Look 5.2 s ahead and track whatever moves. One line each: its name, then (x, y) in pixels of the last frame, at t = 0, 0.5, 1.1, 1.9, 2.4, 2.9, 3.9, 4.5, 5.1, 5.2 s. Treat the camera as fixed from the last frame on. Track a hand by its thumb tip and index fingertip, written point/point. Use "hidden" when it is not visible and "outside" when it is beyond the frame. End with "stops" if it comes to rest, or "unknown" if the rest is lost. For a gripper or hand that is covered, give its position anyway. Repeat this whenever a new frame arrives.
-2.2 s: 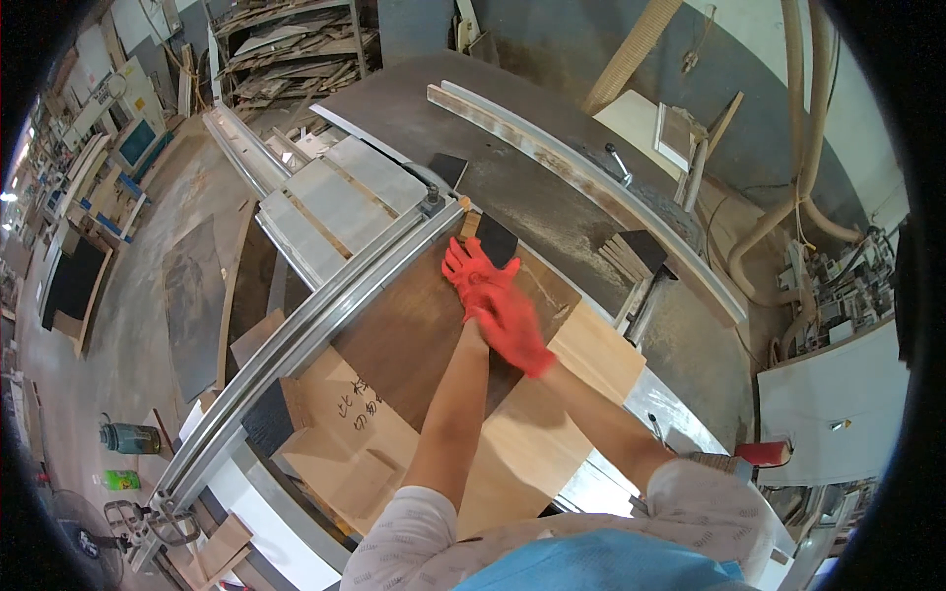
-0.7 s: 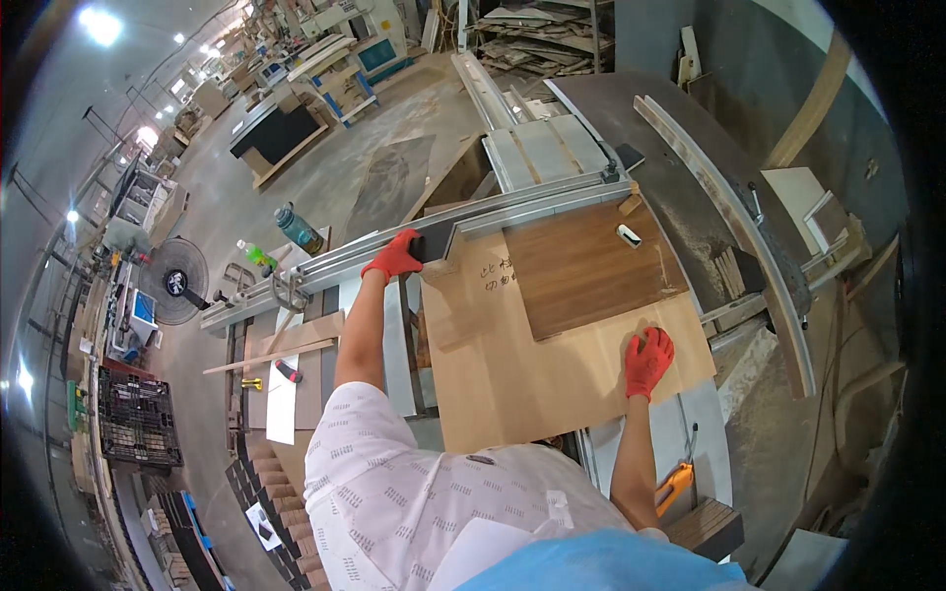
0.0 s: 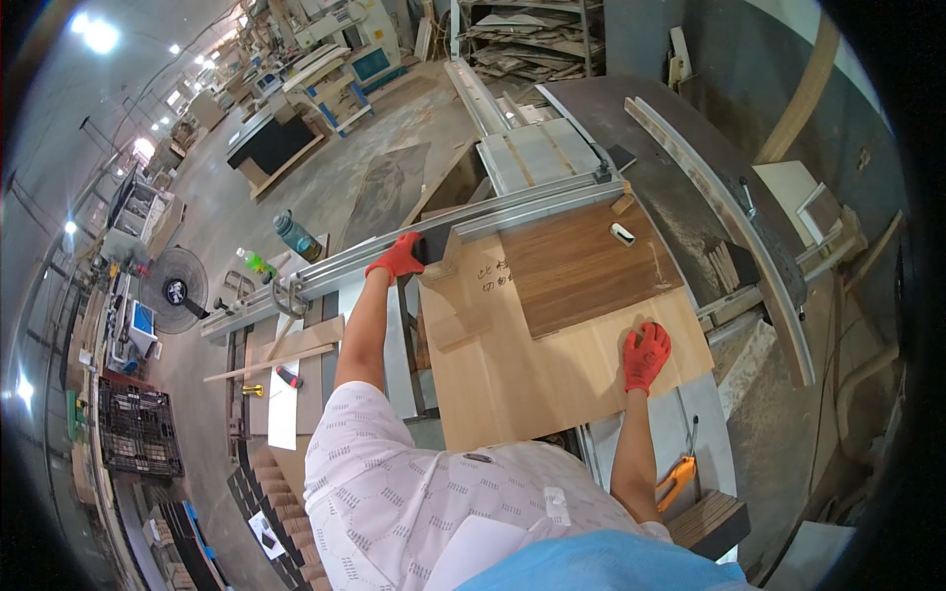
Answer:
black wood offcut: (621, 157) (621, 157) (621, 157) (621, 157) (620, 160) (668, 178) (737, 259) stops
sliding saw table with wooden jig: (553, 325) (553, 325) (553, 325) (566, 352) (555, 348) (560, 349) (555, 318) (557, 311) stops
left hand: (421, 268)/(422, 235) (420, 268)/(421, 234) (481, 279)/(480, 236) (562, 205)/(545, 193) (559, 207)/(544, 194) (554, 206)/(532, 191) (564, 295)/(547, 269) (560, 285)/(548, 267) (560, 283)/(552, 267) (553, 294)/(548, 277)
right hand: (634, 333)/(644, 328) (634, 332)/(643, 327) (631, 335)/(642, 329) (682, 234)/(678, 224) (640, 167)/(617, 149) (687, 195)/(685, 164) (726, 289)/(745, 265) (678, 387)/(712, 390) outside/(683, 576) outside/(671, 590)

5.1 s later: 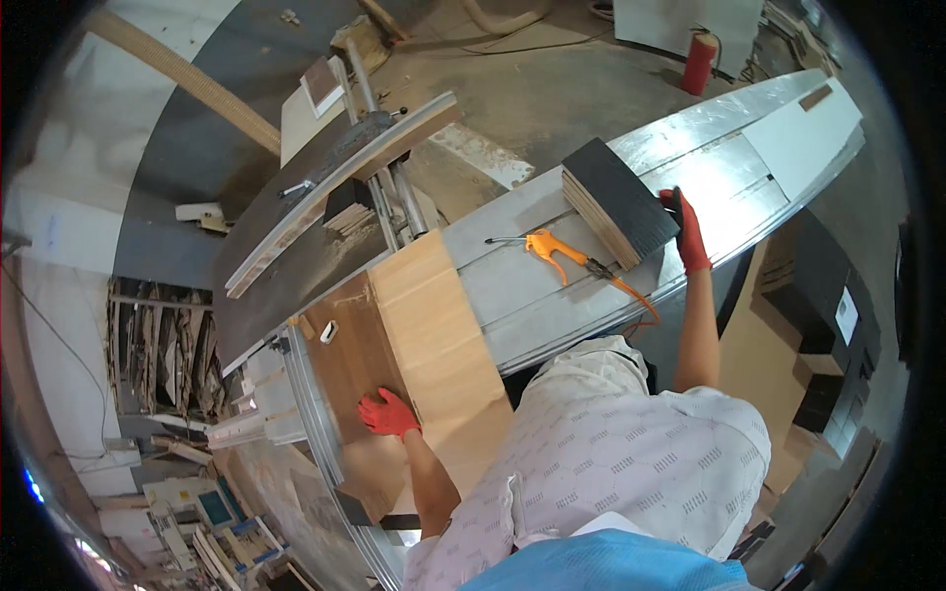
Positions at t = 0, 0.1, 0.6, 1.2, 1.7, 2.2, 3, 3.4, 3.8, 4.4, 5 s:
orange air blow gun: (553, 248) (553, 248) (553, 248) (542, 246) (611, 358) (802, 369) (821, 349) (825, 339) (830, 328) (601, 339) (347, 281)
left hand: (379, 389)/(366, 397) (390, 397)/(375, 401) (414, 418)/(397, 419) (412, 424)/(400, 427) (419, 421)/(402, 422) (421, 419)/(404, 421) (446, 419)/(430, 420) (451, 421)/(437, 420) (445, 426)/(431, 425) (466, 435)/(448, 435) (503, 442)/(482, 445)
right hand: (682, 189)/(664, 190) (687, 209)/(678, 204) (599, 236)/(614, 181) (536, 272)/(546, 240) (608, 376)/(610, 369) (801, 366)/(784, 377) (811, 318)/(791, 304) (761, 263)/(745, 252) (775, 298)/(756, 287) (599, 349)/(595, 346) (349, 289)/(358, 276)

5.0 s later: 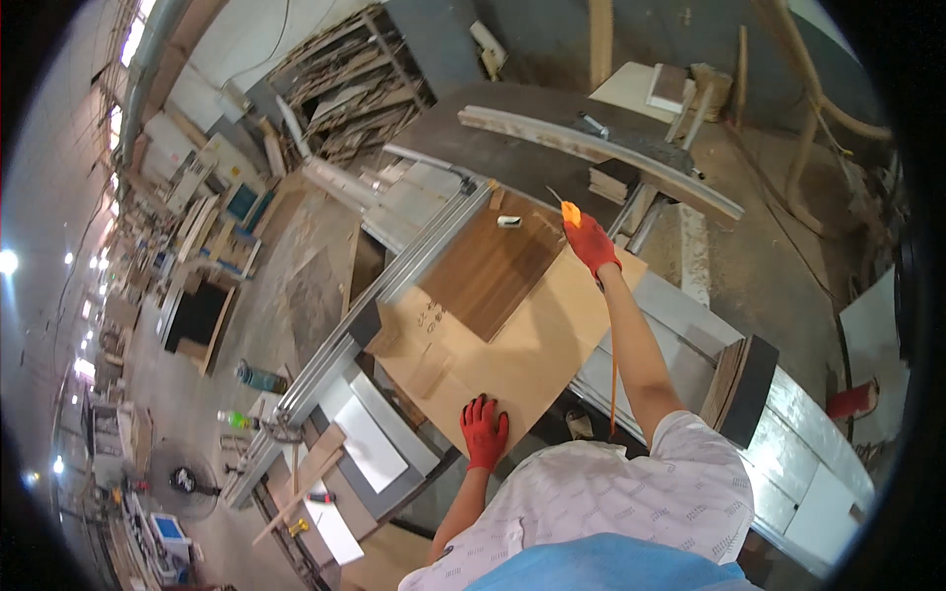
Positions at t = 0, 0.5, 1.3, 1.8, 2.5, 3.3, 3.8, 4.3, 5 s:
orange air blow gun: (572, 216) (577, 273) (621, 483) (630, 505) (602, 504) (612, 513) (601, 573) hidden hidden
left hand: (505, 416)/(493, 401) (505, 416)/(490, 404) (523, 396)/(519, 381) (522, 399)/(518, 385) (523, 406)/(520, 392) stops
right hand: (567, 222)/(576, 222) (573, 277)/(576, 285) (614, 490)/(626, 495) (618, 508)/(623, 514) (596, 513)/(606, 514) (613, 522)/(620, 533) (604, 567)/(593, 572) (587, 574)/(575, 574) (604, 562)/(594, 562)

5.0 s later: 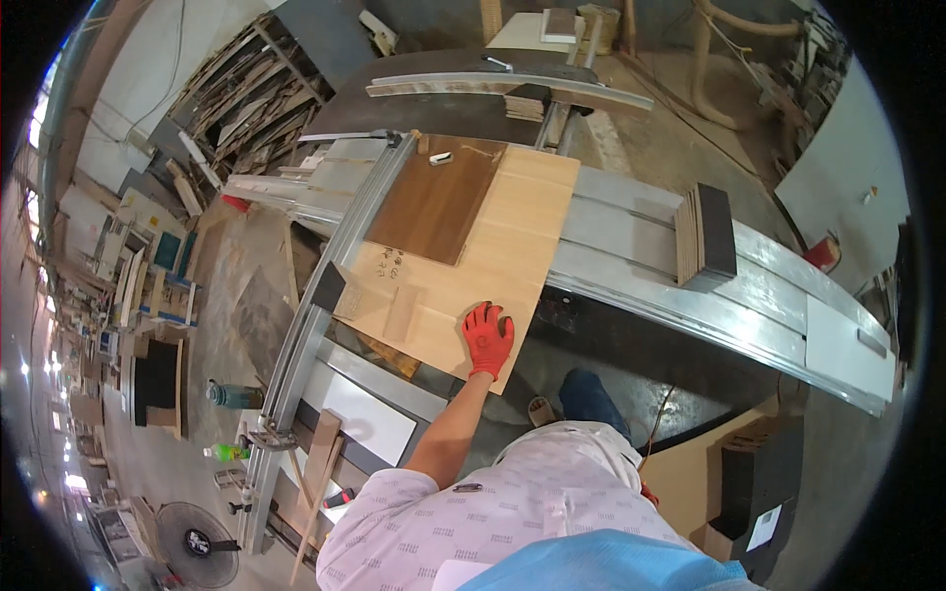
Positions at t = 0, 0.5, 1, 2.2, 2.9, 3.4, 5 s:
orange air blow gun: hidden (656, 408) (598, 359) hidden (799, 420) (718, 484) (791, 476)
left hand: (509, 321)/(501, 310) (546, 344)/(540, 318) (579, 354)/(577, 351) (527, 323)/(519, 309) (524, 319)/(517, 306) (521, 318)/(517, 305) (524, 321)/(521, 312)
right hand: (644, 464)/(633, 468) (656, 413)/(650, 417) (617, 376)/(629, 345) (820, 393)/(832, 383) (815, 438)/(825, 411) (729, 496)/(732, 496) (768, 476)/(766, 465)

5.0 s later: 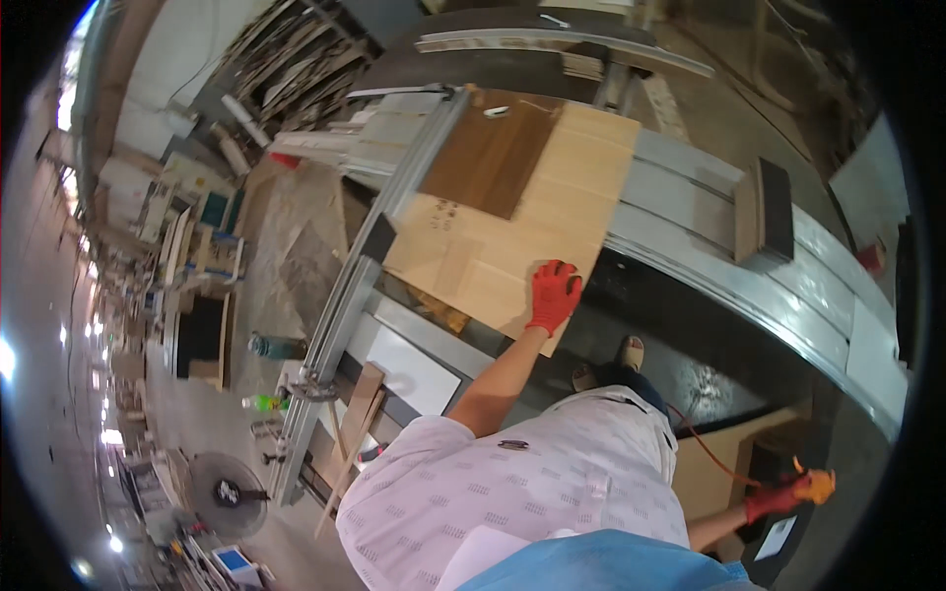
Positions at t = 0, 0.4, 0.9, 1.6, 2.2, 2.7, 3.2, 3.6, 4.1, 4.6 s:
orange air blow gun: (814, 485) hidden hidden (816, 375) (807, 257) hidden hidden hidden hidden hidden
black rectangular board: (776, 208) (776, 208) (776, 208) (776, 208) (776, 208) (776, 208) (778, 198) (779, 189) (776, 190) (684, 122)
left hand: (577, 281)/(574, 272) (583, 277)/(578, 270) (583, 278)/(578, 269) (570, 276)/(569, 267) (567, 288)/(562, 277) (574, 274)/(567, 272) (582, 250)/(578, 256) (570, 71)/(531, 22) outside outside
right hand: (794, 479)/(795, 468) (827, 368)/(829, 362) (817, 366)/(827, 360) (797, 364)/(810, 360) (802, 272)/(810, 271) (785, 266)/(789, 270) (806, 225)/(814, 219) (769, 187)/(785, 162) (770, 220)/(785, 193) (689, 119)/(668, 123)

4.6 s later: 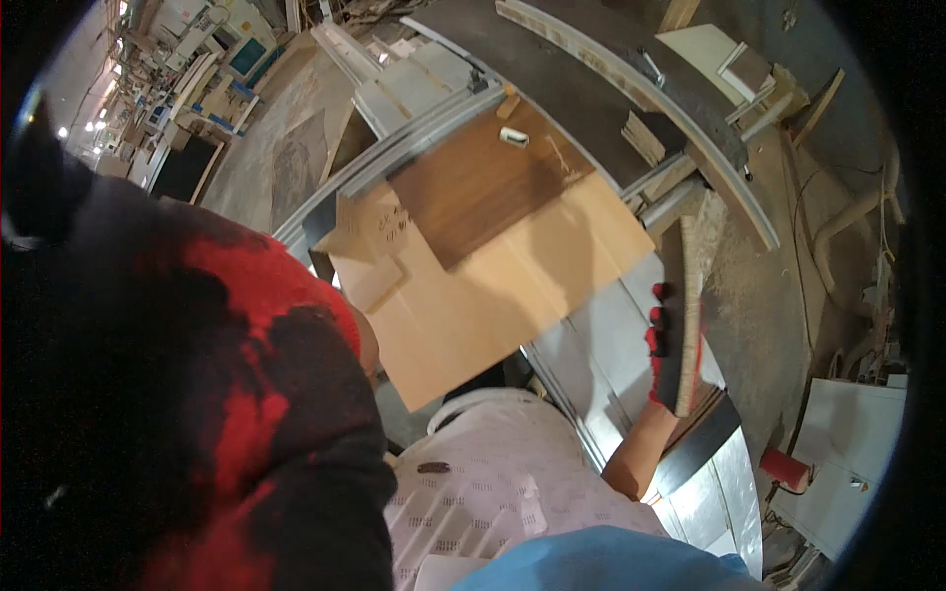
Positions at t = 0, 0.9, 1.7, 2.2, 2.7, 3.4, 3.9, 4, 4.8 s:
black rectangular board: (681, 315) (558, 122) (550, 113) (545, 123) (553, 111) (552, 111) (547, 107) (545, 107) (531, 98)
sliding saw table with wooden jig: (466, 251) (466, 251) (466, 251) (466, 251) (466, 251) (477, 243) (477, 239) (475, 238) (467, 223)
right hand: (696, 305)/(674, 287) (568, 115)/(579, 120) (551, 117)/(563, 127) (547, 119)/(559, 129) (552, 123)/(565, 131) (407, 133)/(415, 119) (408, 133)/(418, 123) (409, 132)/(418, 121) (401, 120)/(410, 112)

